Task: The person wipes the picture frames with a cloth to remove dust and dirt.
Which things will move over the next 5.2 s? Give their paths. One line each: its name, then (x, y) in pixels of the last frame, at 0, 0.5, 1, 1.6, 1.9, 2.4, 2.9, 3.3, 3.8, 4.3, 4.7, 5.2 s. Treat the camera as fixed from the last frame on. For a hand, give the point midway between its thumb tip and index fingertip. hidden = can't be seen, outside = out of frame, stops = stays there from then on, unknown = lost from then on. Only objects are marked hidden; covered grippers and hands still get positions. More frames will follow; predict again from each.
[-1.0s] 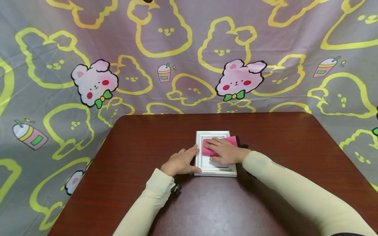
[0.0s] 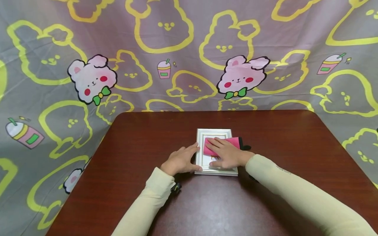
pink cloth with black trim: (223, 146) (224, 156) (223, 156) (221, 142) (222, 143) (224, 143) (225, 156) (224, 157) (221, 151) (221, 141) (223, 141) (226, 144)
right hand: (208, 154) (209, 166) (207, 164) (207, 147) unknown

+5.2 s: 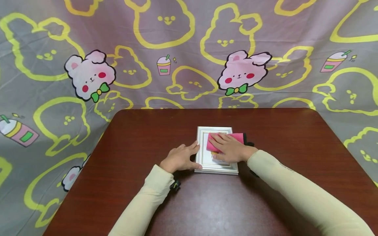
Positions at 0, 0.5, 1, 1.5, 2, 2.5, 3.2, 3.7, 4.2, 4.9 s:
pink cloth with black trim: (226, 142) (228, 155) (226, 154) (222, 147) (222, 139) (225, 139) (229, 148) (228, 155) (224, 155) (224, 154)
right hand: (211, 148) (212, 162) (211, 162) (207, 154) (208, 144) (211, 145) (214, 154) (212, 164) (207, 163) (219, 148)

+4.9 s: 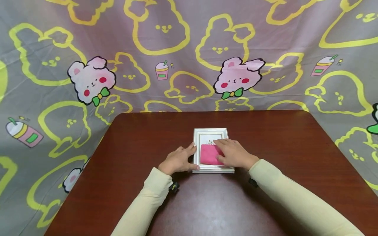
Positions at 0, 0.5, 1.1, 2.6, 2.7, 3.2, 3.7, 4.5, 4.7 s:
pink cloth with black trim: (219, 155) (221, 155) (221, 155) (216, 182) (216, 182) (216, 182) (215, 181) (200, 163) (192, 155)
left hand: (198, 158) (198, 157) (198, 155) (190, 158) (189, 160) (192, 176) (196, 181) (189, 145) (188, 137)
right hand: (214, 149) (215, 151) (216, 152) (214, 163) (220, 156) (230, 145) (227, 148) stops

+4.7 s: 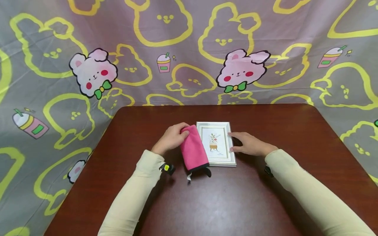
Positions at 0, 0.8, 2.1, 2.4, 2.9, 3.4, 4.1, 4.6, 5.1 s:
pink cloth with black trim: (194, 148) (192, 145) (196, 134) (196, 129) (197, 129) (197, 145) (198, 152) (198, 137) (197, 130)
left hand: (190, 131) (195, 131) (199, 131) (200, 126) (203, 126) (203, 143) (204, 151) (204, 135) (204, 127)

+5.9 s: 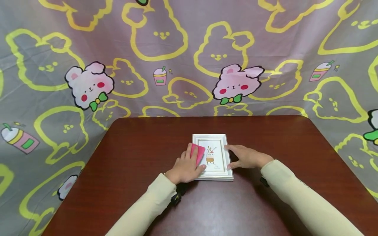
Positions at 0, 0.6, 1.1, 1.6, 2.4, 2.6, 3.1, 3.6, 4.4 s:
pink cloth with black trim: (194, 157) (193, 167) (194, 161) (194, 146) (194, 152) (194, 161) (194, 162) (194, 163) (194, 147)
left hand: (200, 156) (200, 168) (201, 161) (200, 144) (200, 151) (201, 161) unknown

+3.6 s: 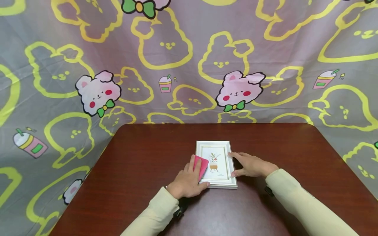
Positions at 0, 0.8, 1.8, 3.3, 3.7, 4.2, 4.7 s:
pink cloth with black trim: (197, 169) (197, 153) (196, 171) (197, 151) (196, 149) (197, 162) (196, 178)
left hand: (204, 172) (204, 153) (203, 173) (203, 149) (203, 147) (204, 161) (203, 180)

